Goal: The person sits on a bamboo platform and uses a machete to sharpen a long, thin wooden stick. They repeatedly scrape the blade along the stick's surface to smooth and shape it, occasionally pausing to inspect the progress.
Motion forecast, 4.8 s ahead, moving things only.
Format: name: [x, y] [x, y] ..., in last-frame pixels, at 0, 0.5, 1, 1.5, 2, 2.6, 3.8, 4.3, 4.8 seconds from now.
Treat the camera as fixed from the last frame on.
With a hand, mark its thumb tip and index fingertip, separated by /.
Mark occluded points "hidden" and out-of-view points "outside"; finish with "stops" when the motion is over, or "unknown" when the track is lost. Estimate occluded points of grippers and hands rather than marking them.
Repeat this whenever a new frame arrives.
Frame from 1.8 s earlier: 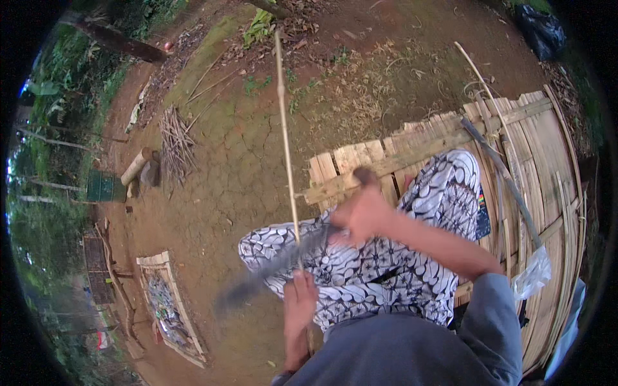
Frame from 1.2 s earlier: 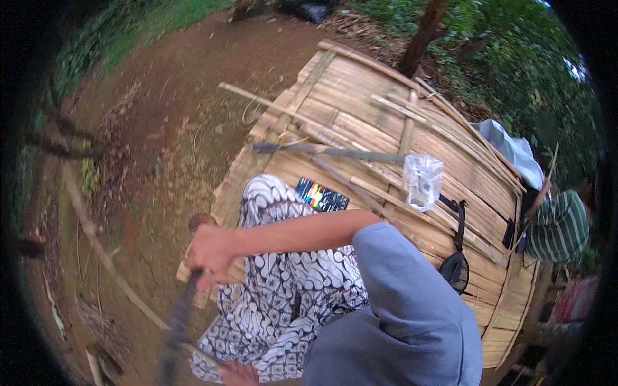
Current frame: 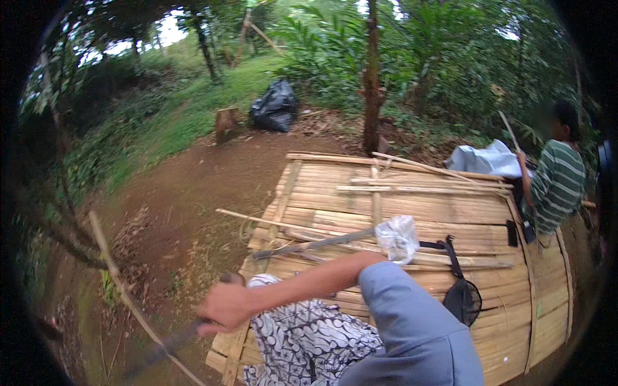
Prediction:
machete with dark blade and wooden handle: [183, 338] [176, 325] [131, 228] [178, 342] [194, 370] outside [173, 341] [208, 376] [200, 372]
long flat bamboo stick: [159, 343] [186, 354] [184, 345] [170, 362] [166, 368] [177, 373] [184, 372] [185, 375] [188, 370]
right hand: [209, 334]/[218, 313] [200, 323]/[205, 304] [153, 234]/[167, 227] [193, 328]/[195, 312] [208, 353]/[202, 335] outside/[221, 363] [206, 348]/[215, 333] [227, 361]/[229, 343] [224, 360]/[226, 343]

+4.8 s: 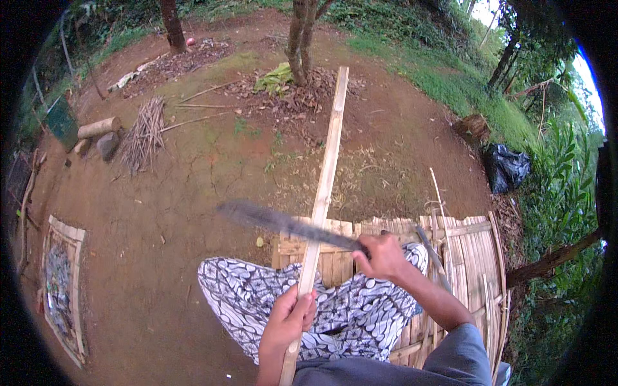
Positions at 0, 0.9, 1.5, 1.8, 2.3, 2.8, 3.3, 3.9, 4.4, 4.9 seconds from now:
machete with dark blade and wooden handle: [309, 232] [337, 208] [304, 265] [361, 150] [333, 191] [397, 140] [366, 170] [286, 263] [325, 206] [359, 160]
long flat bamboo stick: [318, 224] [331, 226] [331, 216] [332, 226] [329, 228] [322, 208] [314, 216] [316, 235] [313, 231] [318, 247]
left hand: [312, 294]/[317, 295] [319, 303]/[322, 304] [319, 299]/[322, 301] [321, 303]/[323, 305] [321, 313]/[323, 313] [311, 297]/[313, 301] [301, 282]/[309, 299] [304, 269]/[311, 287] [298, 279]/[306, 299] [304, 305]/[311, 325]
right hand: [350, 257]/[365, 251] [368, 211]/[380, 208] [353, 263]/[364, 251] [380, 186]/[387, 188] [372, 186]/[383, 184] [407, 170]/[406, 185] [372, 198]/[371, 208] [324, 268]/[326, 261] [341, 226]/[341, 231] [377, 177]/[382, 187]

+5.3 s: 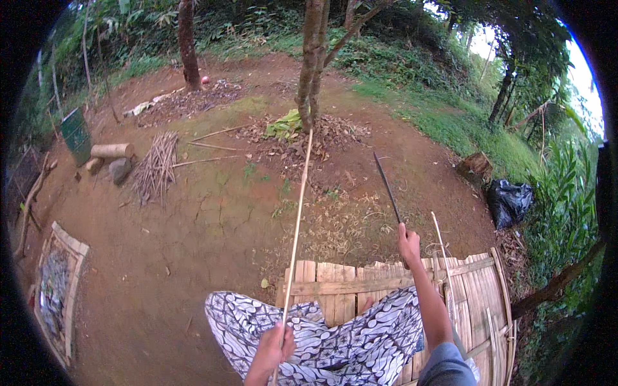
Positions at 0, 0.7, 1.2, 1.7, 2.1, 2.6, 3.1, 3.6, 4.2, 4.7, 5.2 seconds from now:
machete with dark blade and wooden handle: [392, 200] [333, 238] [345, 226] [347, 226] [346, 226] [368, 223] [386, 235] [381, 232] [387, 235] stops
long flat bamboo stick: [293, 265] [144, 167] [141, 170] [139, 209] [99, 168] [174, 168] [121, 158] [174, 130] [184, 131] [195, 172] [206, 207]
left hand: [276, 322]/[287, 341] [153, 245]/[143, 259] [105, 180]/[125, 155] [155, 178]/[145, 143] [126, 173]/[129, 173] [159, 156]/[152, 149] [125, 150]/[142, 123] [166, 122]/[184, 111] [172, 170]/[170, 171] [137, 142]/[147, 135] [207, 200]/[206, 194]
right hand: [399, 225]/[400, 238] [350, 257]/[353, 262] [356, 252]/[355, 269] [357, 253]/[355, 269] [357, 252]/[355, 269] [370, 246]/[363, 262] [387, 244]/[374, 256] stops

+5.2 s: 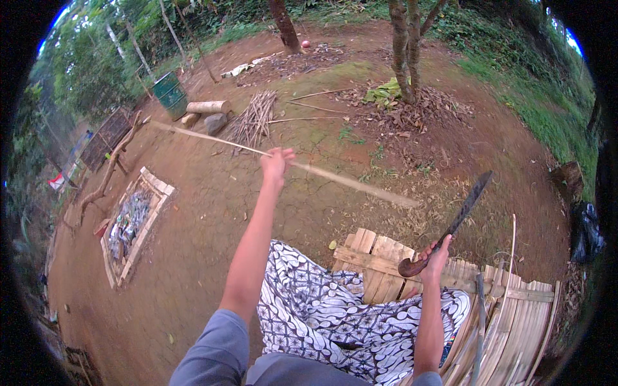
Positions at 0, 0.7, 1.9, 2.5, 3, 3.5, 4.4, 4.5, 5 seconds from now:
machete with dark blade and wooden handle: [454, 227] [451, 224] [325, 270] [322, 278] [325, 280] [336, 264] [449, 192] [465, 192] [422, 214]
long flat bamboo stick: [280, 159] [297, 138] [359, 245] [352, 235] [356, 240] [365, 246] [337, 275] [334, 281] [354, 264]
left hand: [281, 153]/[282, 147] [293, 158]/[284, 157] [339, 274]/[341, 288] [327, 273]/[329, 288] [335, 279]/[334, 290] [333, 289]/[331, 304] [288, 325]/[283, 335] [284, 317]/[281, 328] [325, 311]/[331, 294]
right hand: [452, 236]/[435, 247] [451, 233]/[434, 246] [357, 281]/[369, 276] [354, 284]/[367, 274] [357, 280]/[374, 271] [368, 272]/[383, 265] [440, 204]/[435, 219] [454, 208]/[440, 221] [409, 237]/[398, 254]

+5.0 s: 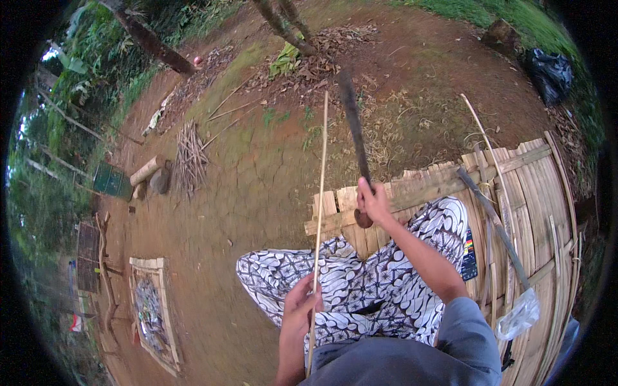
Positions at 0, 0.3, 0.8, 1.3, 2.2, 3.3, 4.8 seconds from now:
machete with dark blade and wooden handle: [359, 150] [310, 194] [294, 223] [371, 149] [295, 253] [291, 229] [300, 264]
long flat bamboo stick: [319, 236] [310, 239] [328, 239] [341, 242] [301, 233] [286, 234] [290, 229]
left hand: [319, 295]/[316, 276] [305, 279]/[313, 273] [330, 290]/[325, 275] [317, 310]/[315, 317] [298, 281]/[313, 299] [293, 291]/[306, 305] [293, 294]/[304, 308]
right hand: [360, 179]/[361, 201] [336, 215]/[345, 216] [325, 244]/[333, 237] [356, 186]/[360, 194] [328, 252]/[338, 239] [325, 240]/[337, 233] [330, 259]/[333, 242]

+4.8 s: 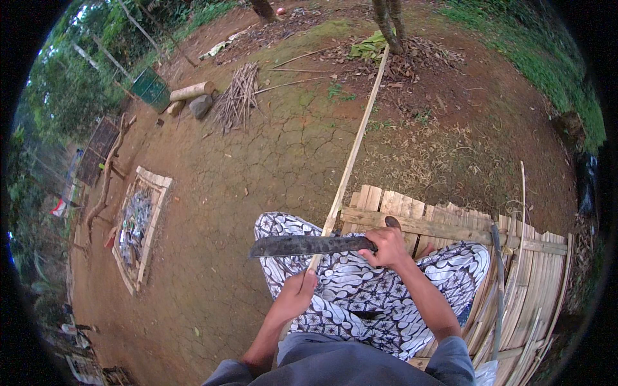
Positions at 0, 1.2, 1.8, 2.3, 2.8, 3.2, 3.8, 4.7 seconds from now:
machete with dark blade and wooden handle: [326, 245] [364, 178] [308, 247] [286, 230] [286, 253] [301, 213] [295, 252] [300, 248]
long flat bamboo stick: [336, 207] [336, 215] [345, 204] [301, 175] [311, 186] [313, 199] [316, 209] [329, 210]
left hand: [311, 272]/[313, 289] [309, 281]/[306, 294] [313, 275]/[315, 293] [284, 258]/[291, 274] [294, 257]/[300, 266] [295, 263]/[297, 281] [292, 276]/[292, 292] [302, 281]/[297, 294]
right hand: [358, 252]/[367, 237] [386, 209]/[393, 212] [346, 247]/[358, 230] [326, 231]/[345, 216] [324, 247]/[343, 232] [337, 230]/[350, 224] [328, 251]/[344, 235] [337, 236]/[351, 224]

